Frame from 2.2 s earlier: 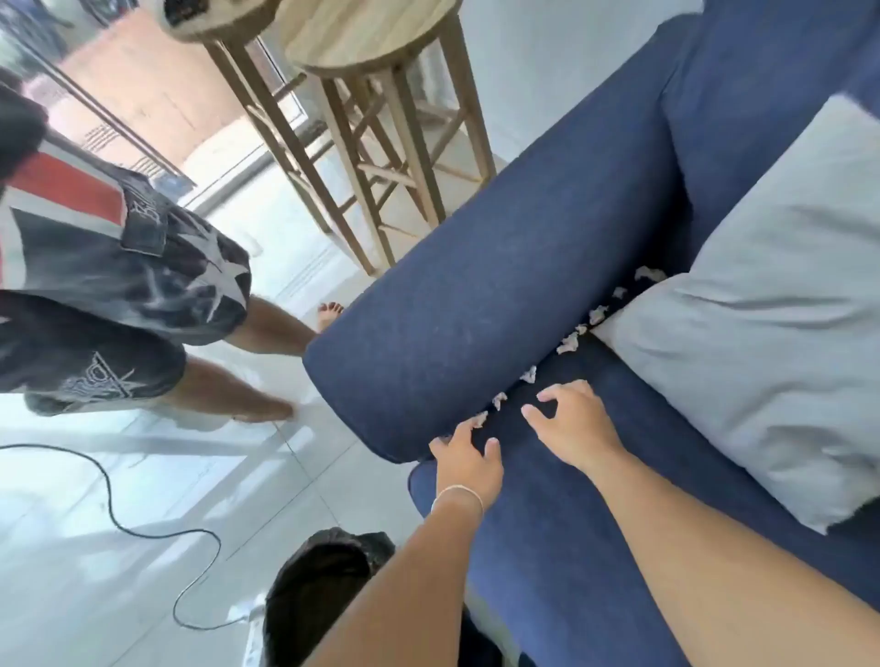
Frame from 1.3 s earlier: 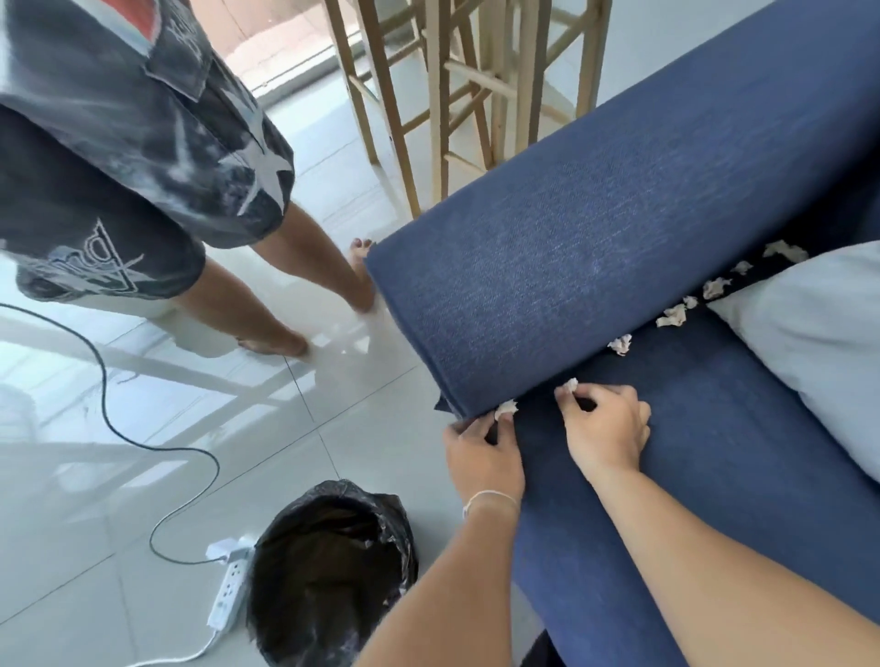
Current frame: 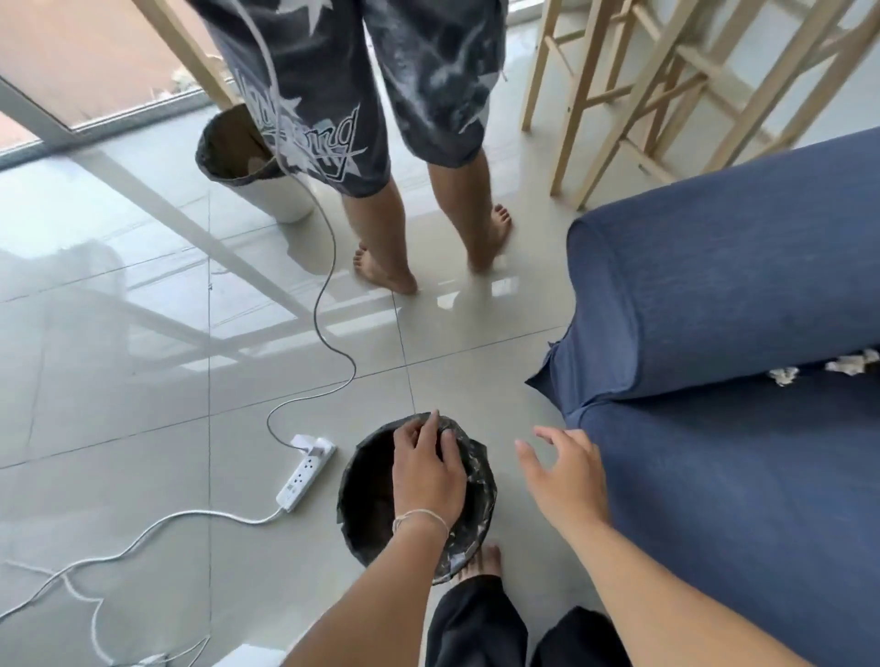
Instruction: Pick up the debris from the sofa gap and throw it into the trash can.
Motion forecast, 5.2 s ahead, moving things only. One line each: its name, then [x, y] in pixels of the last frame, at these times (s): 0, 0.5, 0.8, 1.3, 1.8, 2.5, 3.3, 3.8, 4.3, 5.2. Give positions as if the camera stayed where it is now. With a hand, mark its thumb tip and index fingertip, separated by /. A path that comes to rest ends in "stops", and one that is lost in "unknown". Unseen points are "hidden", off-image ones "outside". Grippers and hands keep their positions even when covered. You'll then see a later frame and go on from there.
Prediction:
white paper scrap: [784, 375] [784, 375] [784, 375] [784, 375] [784, 375] [782, 368] [616, 448] [520, 459] [535, 462] hidden
white paper scrap: [847, 364] [847, 364] [847, 364] [847, 364] [847, 364] [837, 360] [697, 453] [562, 454] [570, 461] hidden
left hand: [446, 430]/[435, 409] outside [800, 348]/[849, 207] [791, 342]/[849, 210] [781, 341]/[838, 211] [790, 370]/[759, 384] [614, 446]/[609, 460] [517, 449]/[509, 437] [520, 381]/[513, 367] outside
right hand: [521, 441]/[533, 430] [823, 409]/outside outside [844, 380]/[869, 368] [870, 396]/outside [842, 367]/[850, 367] [700, 467]/[698, 464] [567, 460]/[569, 458] [588, 464]/[591, 456] outside

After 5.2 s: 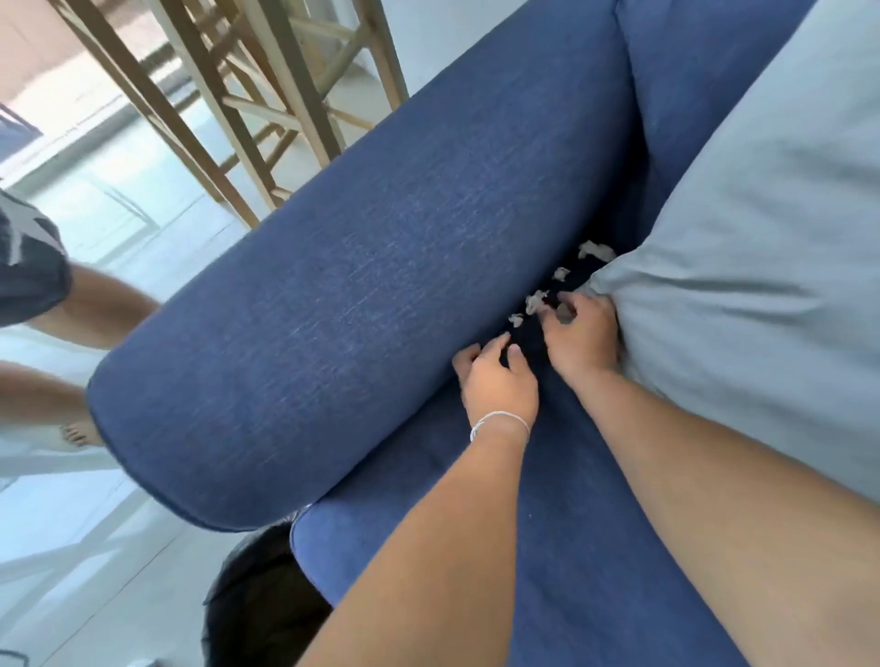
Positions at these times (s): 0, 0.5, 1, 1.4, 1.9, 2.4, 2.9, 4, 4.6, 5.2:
white paper scrap: [516, 319] [514, 314] [448, 425] [279, 600] [216, 648] hidden hidden hidden hidden hidden
white paper scrap: [536, 301] [533, 300] [502, 378] [324, 560] [251, 648] [257, 638] hidden hidden hidden hidden
white paper scrap: [561, 274] [561, 274] [561, 274] [561, 274] [561, 274] [561, 274] [561, 274] [548, 279] [388, 473] hidden
left hand: [517, 348]/[511, 336] [515, 315]/[513, 316] [442, 425]/[454, 428] [276, 602]/[286, 603] [199, 654]/[207, 632] [142, 607]/[163, 582] [426, 325]/[412, 254] [443, 253]/[420, 180] [333, 452]/[348, 411] [117, 539]/[122, 470]
right hand: [543, 305]/[559, 297] [534, 299]/[536, 304] [508, 378]/[499, 378] [333, 550]/[321, 566] [258, 645]/[256, 651] [303, 614]/[313, 586] [516, 357]/[527, 340] [545, 279]/[552, 285] [381, 476]/[379, 480] [260, 649]/[282, 600]

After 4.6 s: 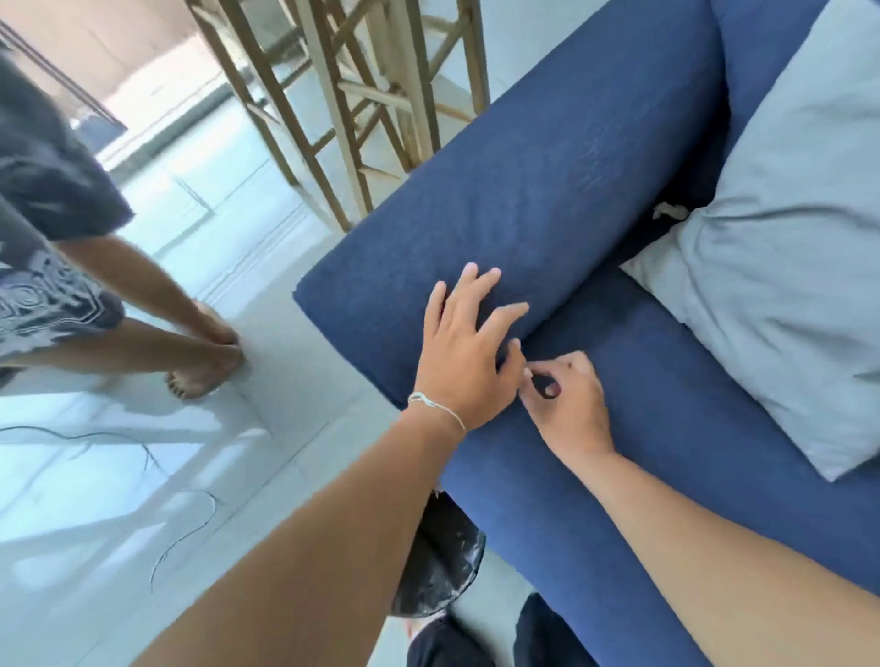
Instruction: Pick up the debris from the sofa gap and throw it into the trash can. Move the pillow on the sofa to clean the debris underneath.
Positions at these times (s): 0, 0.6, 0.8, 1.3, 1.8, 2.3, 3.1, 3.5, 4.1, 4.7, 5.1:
white paper scrap: [670, 210] [670, 210] [670, 210] [670, 210] hidden hidden [542, 315] [380, 473] [375, 501] [433, 499] hidden
left hand: [504, 343]/[513, 313] [365, 392]/[362, 346] [428, 335]/[422, 282] [572, 203]/[541, 139] [559, 214]/[527, 146] [555, 218]/[526, 153] [515, 246]/[489, 187] [407, 306]/[389, 249] [406, 307]/[388, 254] [428, 278]/[390, 244] [731, 220]/[684, 189]
right hand: [522, 376]/[520, 379] [425, 510]/[432, 481] [483, 441]/[488, 413] [617, 255]/[626, 232] [653, 223]/[653, 222] [678, 220]/[677, 220] [547, 325]/[562, 345] [400, 474]/[441, 488] [397, 493]/[416, 502] [566, 388]/[577, 373] outside

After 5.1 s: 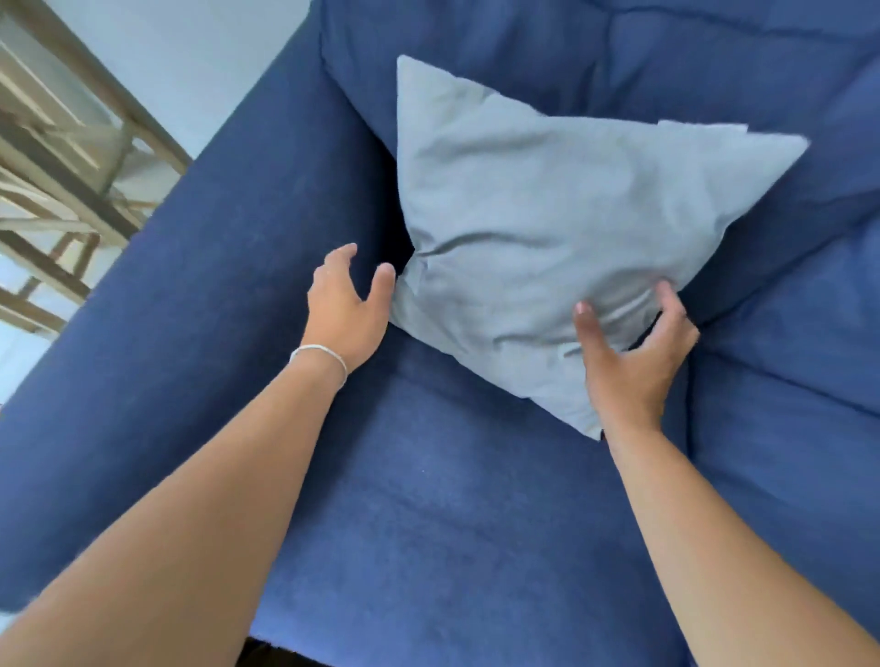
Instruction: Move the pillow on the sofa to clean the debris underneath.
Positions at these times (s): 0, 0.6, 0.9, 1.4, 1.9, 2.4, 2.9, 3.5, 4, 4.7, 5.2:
gray pillow: [557, 241] [522, 298] [478, 436] [455, 495] [480, 457] stops
long twisted paper scrap: hidden hidden [469, 263] [469, 263] [469, 263] [466, 261] [396, 278] outside outside hidden hidden
white paper scrap: hidden hidden [556, 289] [556, 289] [556, 289] [556, 291] [463, 295] [160, 620] outside hidden hidden
left hand: [389, 267]/[353, 246] [438, 230]/[421, 276] [415, 338]/[394, 379] [466, 379]/[444, 345] [471, 310]/[457, 299] [464, 258]/[459, 261] [405, 289]/[400, 287] outside outside [33, 647]/[68, 601] [426, 366]/[387, 338]
right hand: [585, 306]/[653, 284] [603, 318]/[667, 282] [571, 431]/[619, 402] [508, 380]/[561, 351] [541, 302]/[562, 307] [545, 289]/[551, 299] [455, 301]/[459, 299] [167, 616]/[181, 589] outside [293, 497]/[302, 463] [568, 367]/[589, 348]

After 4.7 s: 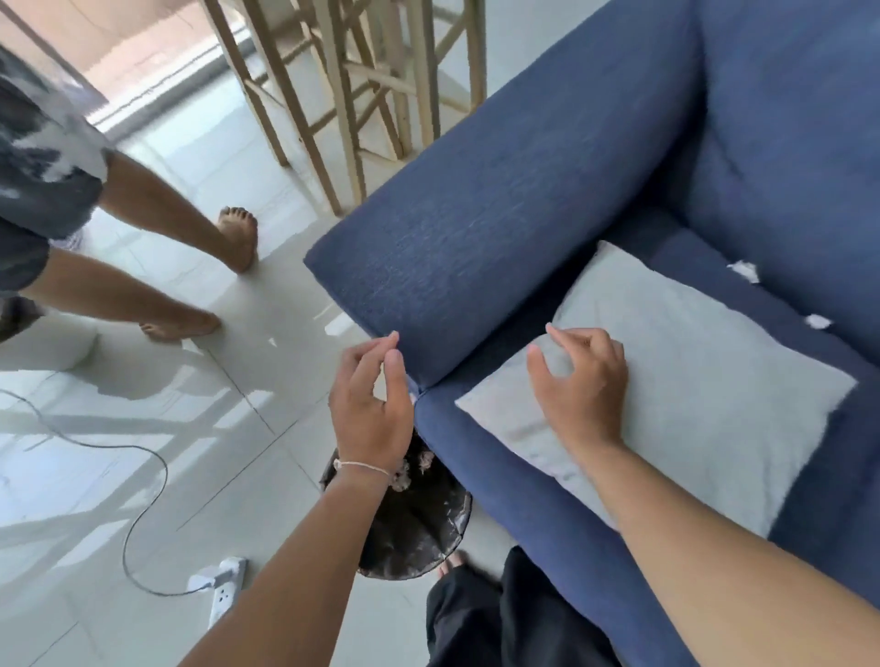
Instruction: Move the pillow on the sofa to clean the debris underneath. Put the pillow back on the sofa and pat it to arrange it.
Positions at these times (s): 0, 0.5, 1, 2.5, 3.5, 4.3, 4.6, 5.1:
gray pillow: [667, 392] [667, 392] [667, 392] [667, 392] [667, 392] [640, 415] [717, 374] [860, 259]
white paper scrap: [744, 271] [744, 271] [744, 271] [391, 451] hidden hidden hidden hidden
white paper scrap: [818, 322] [818, 322] [818, 322] [428, 412] [382, 486] hidden hidden hidden
left hand: [387, 354]/[398, 341] [692, 295]/[663, 261] [756, 277]/[731, 262] [389, 451]/[385, 454] [343, 494]/[327, 473] [661, 304]/[576, 293] [744, 261]/[713, 245] [837, 211]/[782, 165]
right hand: [538, 350]/[548, 330] [783, 360]/[807, 354] [807, 312]/[815, 328] [431, 415]/[431, 410] [402, 453]/[405, 435] [768, 388]/[799, 395] [866, 319]/outside outside

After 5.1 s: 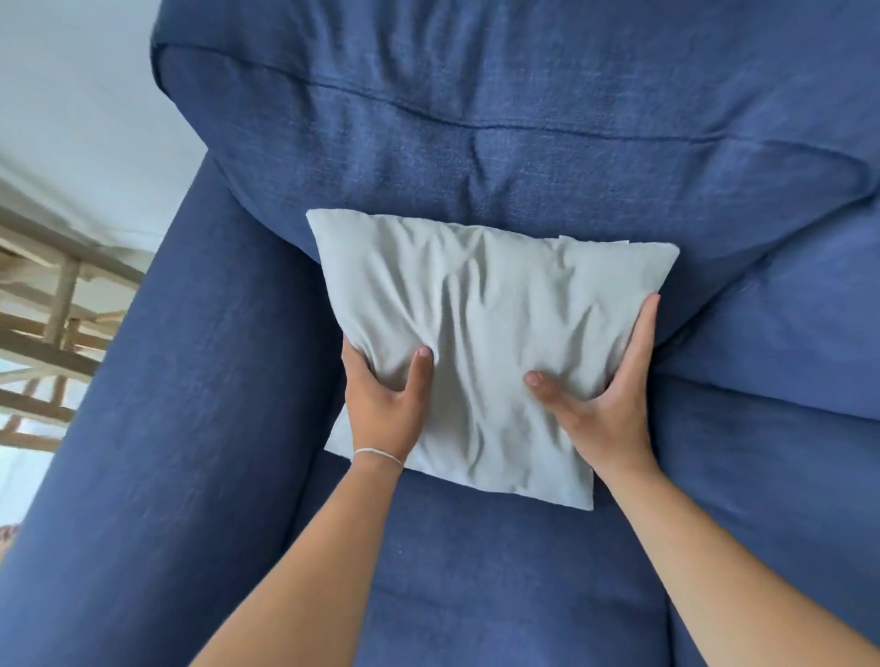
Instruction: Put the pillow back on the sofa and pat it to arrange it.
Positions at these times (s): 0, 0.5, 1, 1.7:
gray pillow: [488, 351] [485, 362] [465, 345] [465, 345]
left hand: [426, 349]/[372, 319] [450, 437]/[445, 316] [366, 406]/[329, 296] [135, 510]/[37, 460]
right hand: [529, 371]/[646, 298] [492, 424]/[505, 301] [549, 416]/[532, 296] [184, 481]/[135, 379]

